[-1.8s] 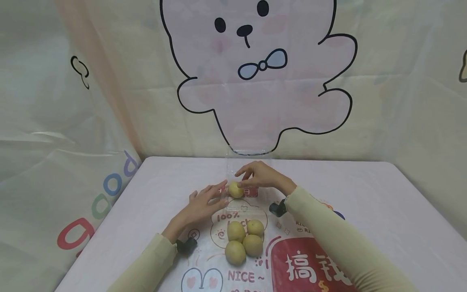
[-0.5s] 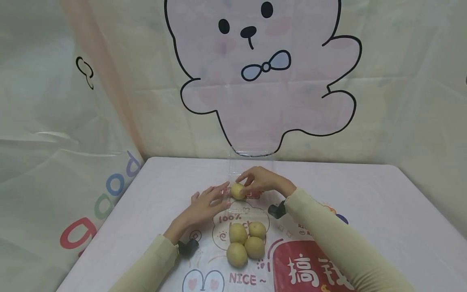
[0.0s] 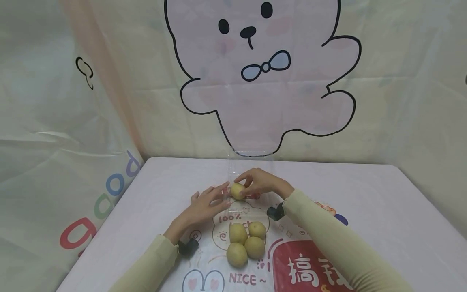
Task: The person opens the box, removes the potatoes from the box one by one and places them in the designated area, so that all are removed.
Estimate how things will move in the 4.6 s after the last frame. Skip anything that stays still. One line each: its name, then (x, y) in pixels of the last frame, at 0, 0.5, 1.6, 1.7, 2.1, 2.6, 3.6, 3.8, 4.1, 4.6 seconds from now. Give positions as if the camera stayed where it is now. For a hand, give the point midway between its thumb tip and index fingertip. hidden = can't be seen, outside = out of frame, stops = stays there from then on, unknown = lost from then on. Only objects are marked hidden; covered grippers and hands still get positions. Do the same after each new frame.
yellow potato: (238, 191) (238, 191) (238, 193) (239, 193) (240, 194) (241, 196) (244, 197) (245, 196) (247, 195) (250, 194)
right hand: (240, 191) (239, 191) (240, 193) (240, 193) (240, 194) (241, 198) (244, 198) (246, 197) (247, 197) (250, 196)

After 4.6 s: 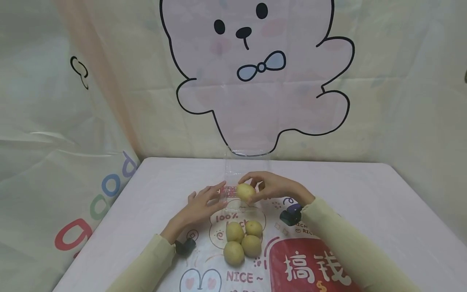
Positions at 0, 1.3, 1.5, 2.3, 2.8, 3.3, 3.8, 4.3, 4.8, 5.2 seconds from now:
yellow potato: (246, 193) (255, 197) (257, 197) (263, 203) (267, 206) (270, 211) (270, 217) (271, 225) (273, 233) (273, 238)
right hand: (246, 195) (257, 199) (258, 200) (264, 206) (268, 209) (272, 214) (273, 220) (274, 226) (275, 234) (276, 239)

